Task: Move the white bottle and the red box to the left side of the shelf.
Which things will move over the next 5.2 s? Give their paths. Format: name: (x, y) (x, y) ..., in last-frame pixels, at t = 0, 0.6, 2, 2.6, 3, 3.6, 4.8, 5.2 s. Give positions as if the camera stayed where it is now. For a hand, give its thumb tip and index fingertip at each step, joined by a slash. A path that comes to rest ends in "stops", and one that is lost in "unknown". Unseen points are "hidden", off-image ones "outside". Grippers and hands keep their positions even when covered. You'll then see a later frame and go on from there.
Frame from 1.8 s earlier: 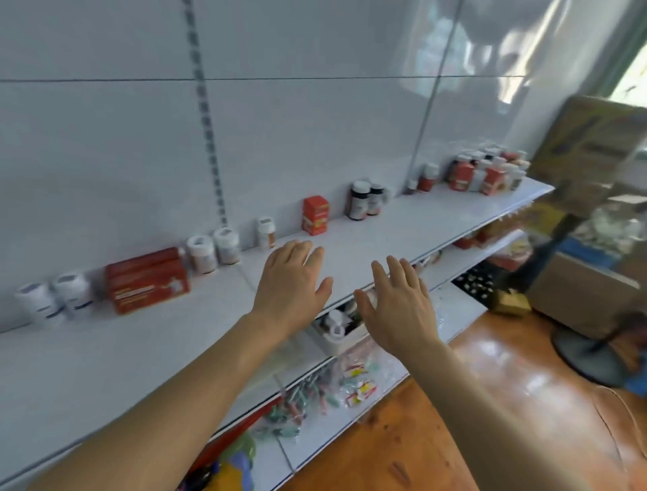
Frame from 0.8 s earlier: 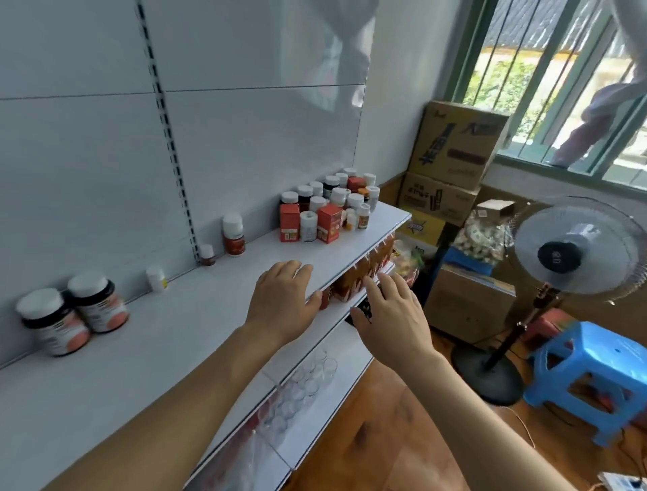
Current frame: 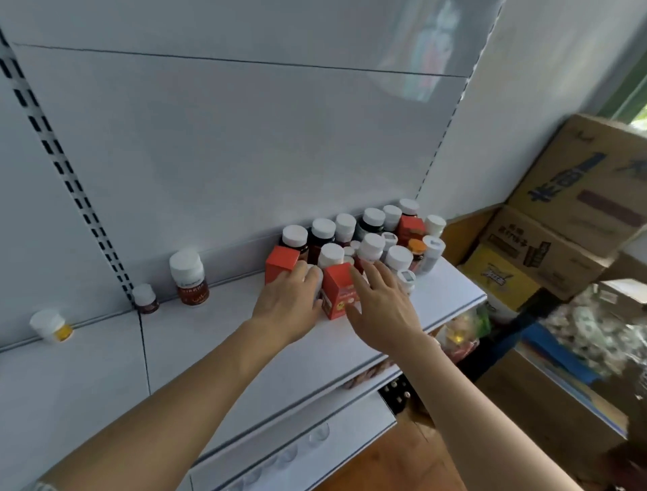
small red carton with yellow cartoon: (339, 291) (344, 293) (123, 447) outside outside outside outside outside
white bottle with barcode on cap: (312, 289) (317, 294) outside outside outside outside outside outside
left hand: (320, 297)/(316, 271) (321, 296)/(316, 272) (41, 490)/(25, 448) outside outside outside outside outside
right hand: (345, 302)/(353, 262) (358, 295)/(358, 275) (126, 445)/(111, 408) outside outside outside outside outside

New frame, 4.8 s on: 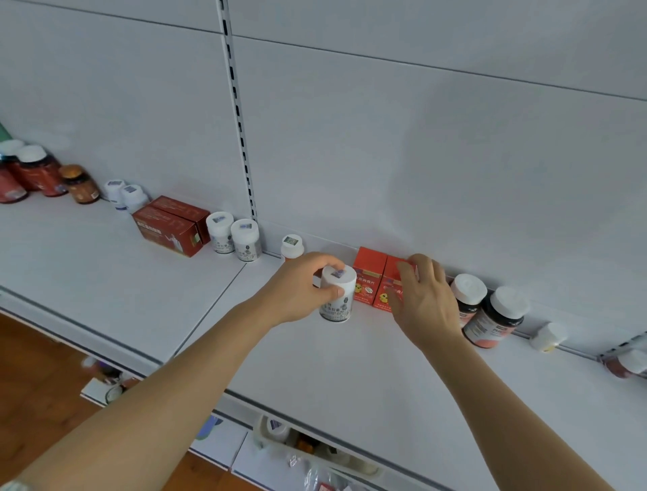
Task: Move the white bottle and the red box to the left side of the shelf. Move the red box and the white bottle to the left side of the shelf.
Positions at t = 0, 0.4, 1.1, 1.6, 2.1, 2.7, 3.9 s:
white bottle with barcode on cap: (338, 294) (303, 286) (171, 269) (192, 241) (191, 242) (180, 239) hidden
left hand: (339, 288)/(344, 267) (311, 278)/(311, 258) (195, 261)/(193, 248) (176, 226)/(180, 216) (168, 229)/(176, 216) (172, 227)/(184, 215) outside
right hand: (397, 288)/(404, 271) (343, 277)/(338, 267) (190, 273)/(203, 249) (206, 253)/(216, 232) (204, 258)/(214, 244) (203, 258)/(226, 247) outside

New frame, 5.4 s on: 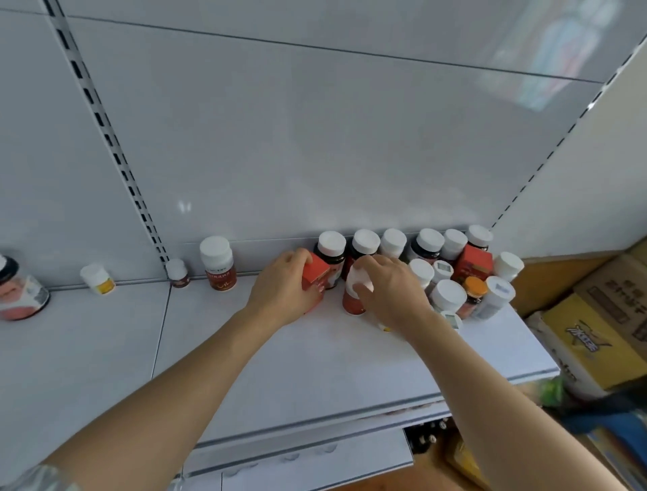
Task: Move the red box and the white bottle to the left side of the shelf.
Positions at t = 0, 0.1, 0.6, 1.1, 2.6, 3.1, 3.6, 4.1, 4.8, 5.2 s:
small red carton with yellow cartoon: (314, 278) (307, 287) (227, 301) (171, 300) (167, 289) (174, 297) outside outside outside outside
red-labelled bottle with white cap: (356, 292) (352, 294) (296, 288) (264, 278) (247, 262) stops
left hand: (318, 286)/(308, 262) (308, 284)/(304, 262) (230, 285)/(224, 262) (181, 284)/(178, 260) (178, 282)/(174, 257) (178, 285)/(175, 256) (30, 350)/(14, 301) outside outside outside
right hand: (359, 286)/(360, 270) (355, 285)/(354, 267) (291, 269)/(297, 252) (250, 253)/(269, 242) (249, 253)/(254, 235) (212, 276)/(202, 253) (53, 345)/(50, 317) outside outside outside

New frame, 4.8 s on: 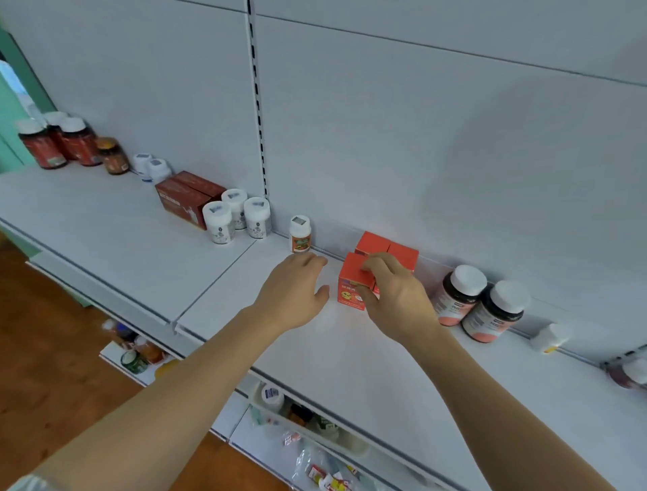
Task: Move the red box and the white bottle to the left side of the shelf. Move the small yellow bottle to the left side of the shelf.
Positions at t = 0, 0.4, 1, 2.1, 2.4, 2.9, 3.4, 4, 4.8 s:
small red carton with yellow cartoon: (356, 281) (361, 281) hidden hidden hidden hidden hidden (345, 273) (345, 273)
small white bottle with yellow label: hidden hidden hidden outside outside outside outside outside (575, 400)
small white bottle with yellow label: hidden hidden hidden outside outside outside outside outside (636, 422)
left hand: (328, 282)/(324, 255) (319, 275)/(322, 251) (386, 298)/(388, 271) outside outside outside outside outside (600, 408)/(590, 380)
right hand: (361, 290)/(365, 271) (367, 287)/(371, 271) (420, 339)/(445, 310) outside outside outside outside outside outside

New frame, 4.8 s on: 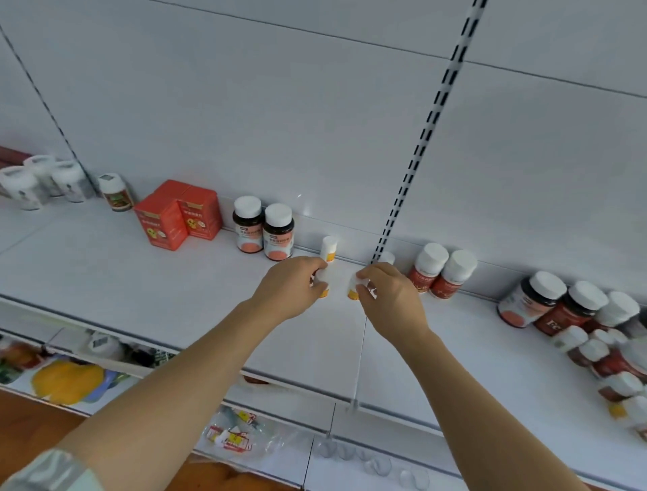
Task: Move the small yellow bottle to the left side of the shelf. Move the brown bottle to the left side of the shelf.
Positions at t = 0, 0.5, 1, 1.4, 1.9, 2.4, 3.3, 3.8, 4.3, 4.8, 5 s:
small white bottle with yellow label: (322, 283) (325, 265) (327, 261) stops
small white bottle with yellow label: (356, 288) (342, 261) (341, 252) (340, 253) (346, 251) stops
small white bottle with yellow label: (629, 409) (629, 409) (629, 409) (629, 409) (629, 409) (629, 409) (640, 411) (611, 427) (451, 381) (357, 299) (349, 272)
white-capped bottle with brown and green label: outside outside outside outside outside outside (641, 421) (610, 410) (468, 368) (379, 305) (369, 285)
left hand: (325, 280)/(326, 264) (323, 262)/(326, 250) (321, 262)/(322, 255) (321, 264)/(323, 249) (390, 279)/(392, 264) (613, 408)/(608, 379) outside outside/(638, 399) (468, 380)/(463, 355) (364, 298)/(364, 276) (354, 268)/(356, 253)
right hand: (365, 288)/(360, 280) (350, 260)/(347, 256) (351, 255)/(347, 252) (354, 259)/(348, 252) (426, 289)/(426, 281) outside outside outside (506, 377)/(501, 360) (392, 303)/(392, 289) (382, 282)/(382, 269)

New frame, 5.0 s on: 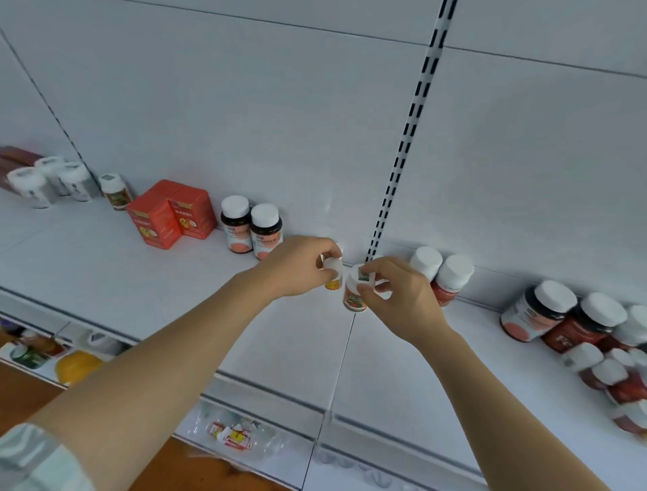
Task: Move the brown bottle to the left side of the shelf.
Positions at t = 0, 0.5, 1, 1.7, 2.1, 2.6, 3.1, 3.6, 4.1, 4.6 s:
small white bottle with yellow label: (333, 274) (336, 263) (335, 266) (334, 258) (333, 264) (333, 264) (333, 264) hidden hidden hidden
white-capped bottle with brown and green label: (357, 289) (346, 266) (347, 265) (350, 272) (309, 289) (116, 289) outside (67, 192) (84, 184) (88, 181)
left hand: (335, 270)/(339, 254) (332, 266)/(336, 254) (328, 266)/(332, 259) (326, 260)/(331, 247) (279, 273)/(277, 254) (106, 278)/(114, 257) outside (30, 211)/(39, 200) (60, 190)/(77, 191) (72, 191)/(80, 190)
right hand: (364, 286)/(364, 272) (358, 275)/(359, 262) (360, 275)/(363, 263) (368, 280)/(371, 267) (328, 286)/(330, 270) (165, 280)/(162, 265) (37, 244)/(32, 231) (108, 197)/(109, 191) (130, 197)/(134, 191) (140, 201)/(136, 190)

